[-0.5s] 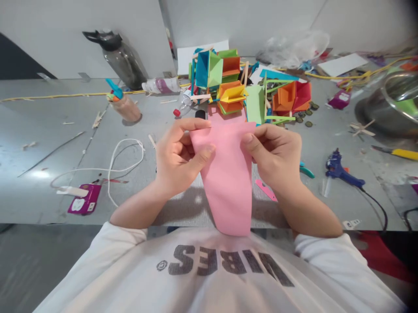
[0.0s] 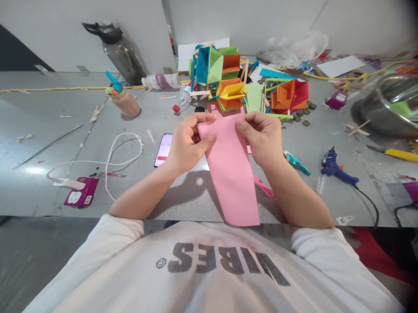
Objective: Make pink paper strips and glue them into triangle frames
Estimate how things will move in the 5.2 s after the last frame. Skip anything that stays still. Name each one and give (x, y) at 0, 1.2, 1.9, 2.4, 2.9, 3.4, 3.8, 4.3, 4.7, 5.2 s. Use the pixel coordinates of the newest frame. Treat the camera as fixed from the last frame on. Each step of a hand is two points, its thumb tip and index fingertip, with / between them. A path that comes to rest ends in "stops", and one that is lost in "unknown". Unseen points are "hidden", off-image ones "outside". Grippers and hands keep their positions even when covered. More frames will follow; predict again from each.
long pink paper strip: (231, 167) (230, 168) (230, 167) (232, 184) (216, 173) (235, 181) (235, 183) (234, 187) (238, 189) (212, 187)
left hand: (221, 136)/(214, 119) (211, 122)/(207, 129) (213, 119)/(206, 130) (214, 161)/(206, 163) (180, 177)/(180, 181) (198, 183)/(196, 184) (204, 208)/(200, 197) (201, 206)/(200, 209) (198, 203)/(201, 207) (169, 194)/(167, 199)
right hand: (233, 118)/(238, 128) (229, 121)/(236, 128) (232, 120)/(239, 128) (211, 152)/(220, 153) (241, 180)/(237, 170) (204, 196)/(201, 199) (214, 194)/(207, 196) (209, 203)/(201, 203) (210, 205)/(204, 204) (240, 196)/(233, 193)

